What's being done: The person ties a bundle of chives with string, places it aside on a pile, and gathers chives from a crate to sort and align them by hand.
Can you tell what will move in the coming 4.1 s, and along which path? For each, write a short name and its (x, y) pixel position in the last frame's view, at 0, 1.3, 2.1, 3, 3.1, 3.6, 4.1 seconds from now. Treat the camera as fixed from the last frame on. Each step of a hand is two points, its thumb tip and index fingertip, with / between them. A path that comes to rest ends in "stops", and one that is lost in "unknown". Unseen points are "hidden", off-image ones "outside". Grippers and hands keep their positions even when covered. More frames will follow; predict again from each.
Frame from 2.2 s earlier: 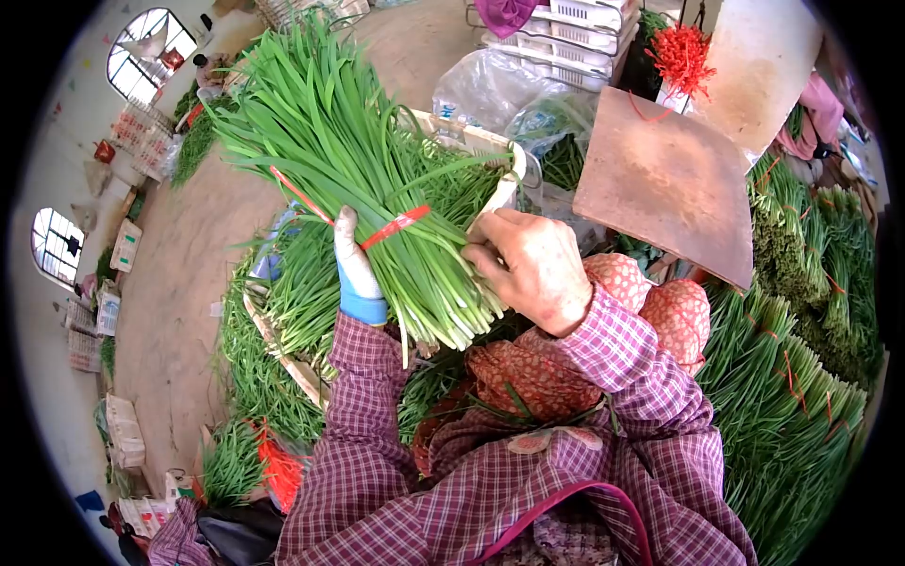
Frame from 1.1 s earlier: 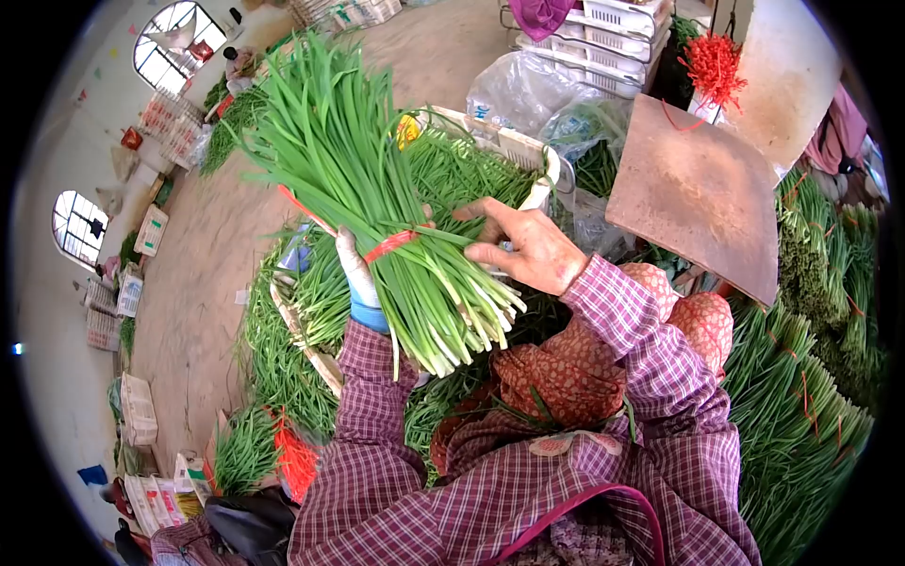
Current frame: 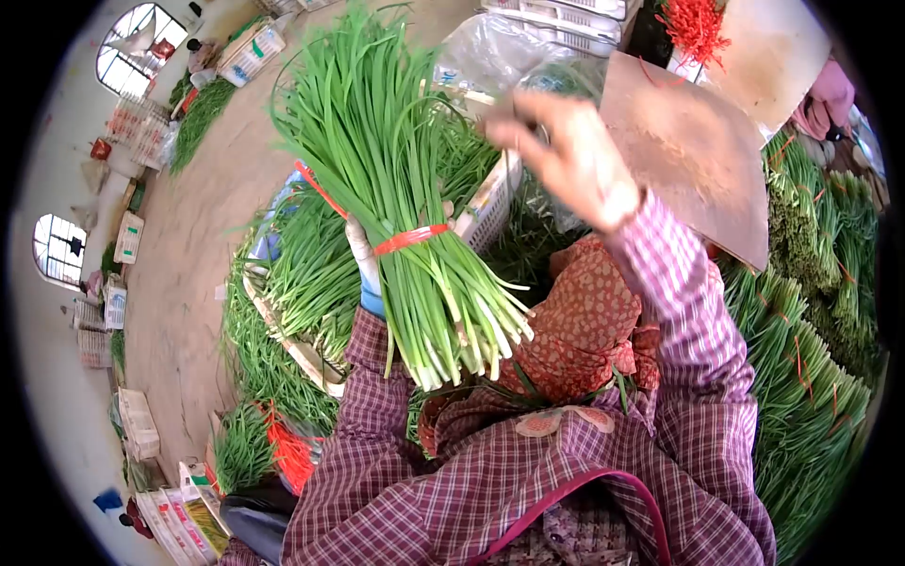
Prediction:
chive bundle tied with red string: (393, 198) (380, 196) (351, 204) (338, 208) (339, 209) (339, 220) (345, 218)
left hand: (332, 219)/(405, 170) (335, 234)/(380, 195) (322, 236)/(377, 193) (322, 252)/(349, 213) (321, 253)/(349, 212) (300, 265)/(340, 211) (309, 255)/(341, 211)
right hand: (496, 123)/(496, 117) (379, 245)/(378, 221) (426, 272)/(433, 248) (426, 274)/(428, 260) (427, 281)/(432, 269) (404, 251)/(401, 234) (401, 240)/(401, 228)

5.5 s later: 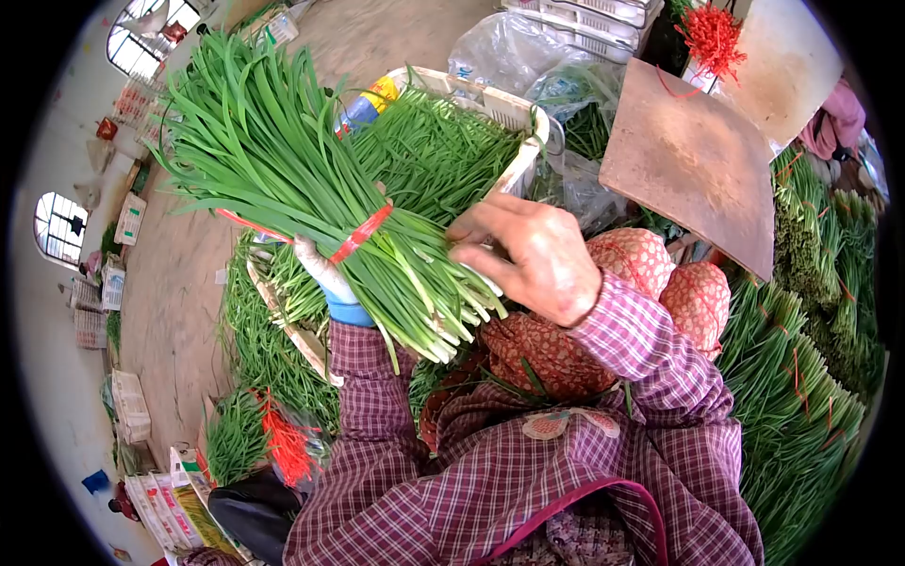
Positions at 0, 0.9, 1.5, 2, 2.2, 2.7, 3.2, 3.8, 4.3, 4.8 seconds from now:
chive bundle tied with red string: (328, 202) (259, 219) (301, 194) (286, 203) (286, 200) (291, 195) (289, 200) (254, 215) (276, 203) (265, 201)
left hand: (293, 237)/(327, 177) (226, 252)/(253, 198) (274, 233)/(305, 175) (257, 230)/(285, 184) (259, 235)/(288, 182) (266, 233)/(295, 181) (255, 234)/(287, 181) (217, 243)/(244, 192) (246, 229)/(273, 182) (224, 228)/(259, 179)
right hand: (466, 251)/(476, 235) (569, 256)/(582, 255) (417, 242)/(433, 232) (499, 249)/(502, 240) (410, 242)/(424, 229) (415, 233)/(425, 225) (465, 253)/(472, 241) (450, 276)/(439, 256) (444, 285)/(432, 276) (511, 282)/(522, 263)

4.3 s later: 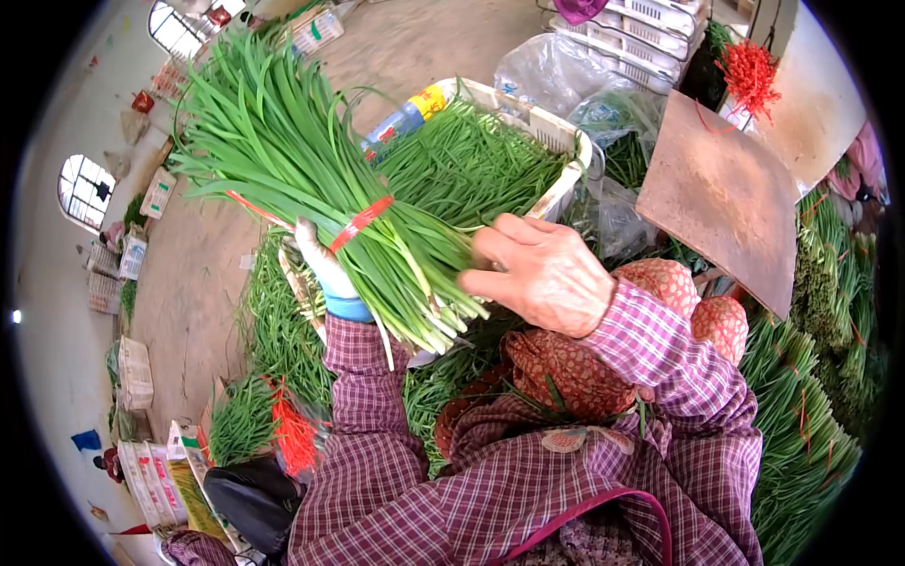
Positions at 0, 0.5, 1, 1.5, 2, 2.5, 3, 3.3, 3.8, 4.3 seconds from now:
chive bundle tied with red string: (328, 195) (315, 193) (329, 165) (802, 240) (769, 441) (759, 369) (738, 333) (735, 342) (748, 373) (751, 364)
left hand: (297, 217)/(326, 174) (271, 213)/(311, 170) (314, 182)/(346, 152) (750, 316)/(777, 227) (798, 421)/(817, 466) (750, 297)/(788, 276) (675, 284)/(692, 243) (668, 281)/(687, 245) (670, 280)/(691, 253) (679, 282)/(698, 255)
right hand: (494, 295)/(485, 285) (557, 298)/(568, 281) (582, 348)/(590, 327) (783, 355)/(801, 277) (761, 433)/(768, 414) (749, 346)/(748, 342) (747, 316)/(778, 320) (756, 328)/(780, 331) (774, 361)/(785, 363) (765, 334)/(794, 337)

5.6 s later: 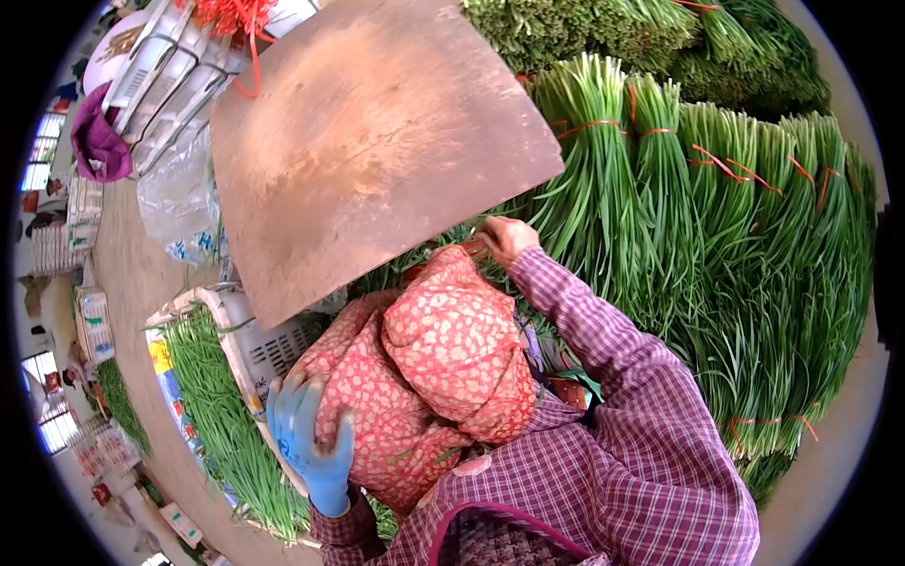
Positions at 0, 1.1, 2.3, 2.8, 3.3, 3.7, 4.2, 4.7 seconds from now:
untied bunch of chives: hidden hidden (271, 496) (248, 491) (259, 475) (260, 469) (222, 513) (225, 508)
red plastic string: (470, 248) (405, 273) (320, 190) stops
left hand: (343, 412)/(318, 382) (344, 474)/(300, 462) (316, 531)/(313, 545) (315, 534)/(312, 549) (315, 534)/(311, 548) (317, 533)/(312, 547) (310, 539)/(306, 554) (228, 530)/(218, 547)
right hand: (482, 232)/(486, 227) (488, 254)/(483, 238) (314, 530)/(276, 529) (259, 521)/(246, 514) (291, 519)/(264, 511) (291, 517)/(274, 510) (216, 532)/(207, 524) (221, 527)/(210, 519)

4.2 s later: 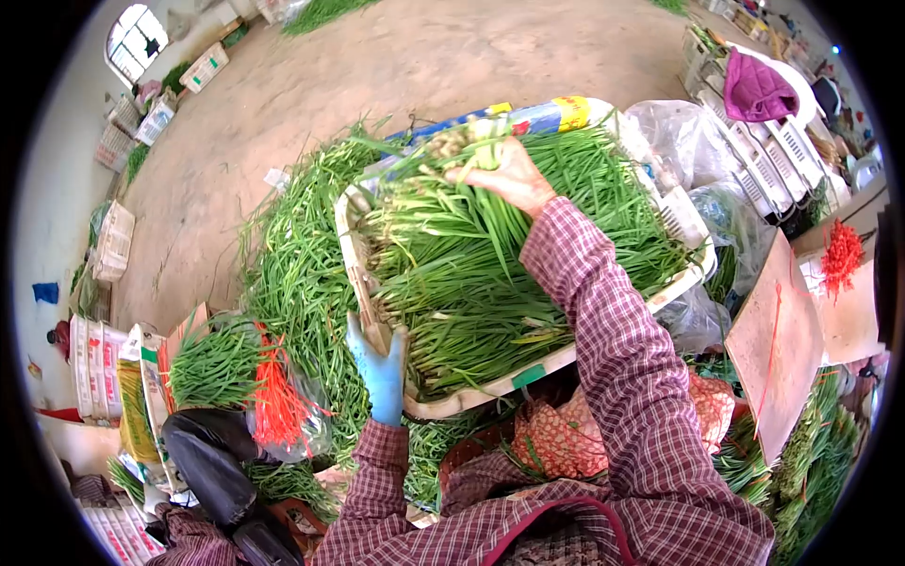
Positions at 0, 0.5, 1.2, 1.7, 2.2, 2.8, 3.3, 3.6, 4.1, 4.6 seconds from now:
untied bunch of chives: (474, 198) (497, 213) (550, 200) (516, 195) (499, 191) (530, 177) (768, 108) (728, 271) (659, 383) (601, 373)
left hand: (404, 331)/(349, 314) (484, 221)/(394, 167) (419, 239)/(345, 199) (540, 219)/(502, 162) (499, 202)/(483, 168) (506, 269)/(475, 204) (504, 268)/(477, 236) (416, 208)/(408, 182) (636, 392)/(656, 376) (589, 369)/(608, 353)
right hand: (446, 179)/(445, 158) (470, 200)/(467, 173) (558, 163)/(555, 144) (516, 185)/(509, 147) (509, 217)/(506, 156) (507, 182)/(516, 153) unknown

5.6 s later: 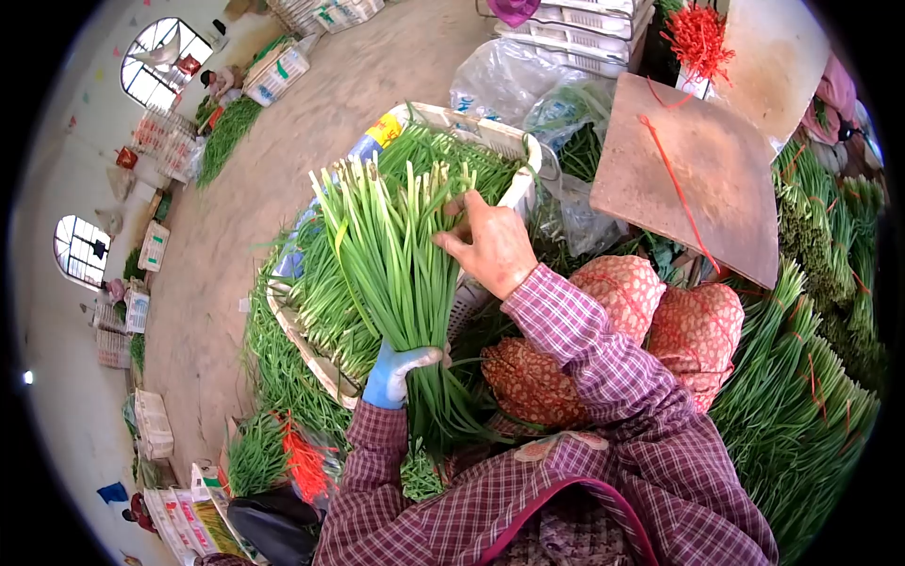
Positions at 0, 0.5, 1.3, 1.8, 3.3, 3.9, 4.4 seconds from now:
untied bunch of chives: (400, 290) (399, 302) (402, 316) (391, 318) (397, 325) (387, 323) (388, 319)
left hand: (435, 354)/(437, 328) (415, 383)/(421, 357) (406, 398)/(421, 369) (397, 405)/(421, 362) (393, 413)/(415, 384) (379, 411)/(405, 380) (382, 405)/(405, 367)
right hand: (441, 238)/(457, 215) (554, 164)/(559, 161) (554, 144)/(554, 145) (480, 253)/(482, 237) (479, 287)/(469, 267) (498, 259)/(483, 264) (502, 239)/(490, 238)

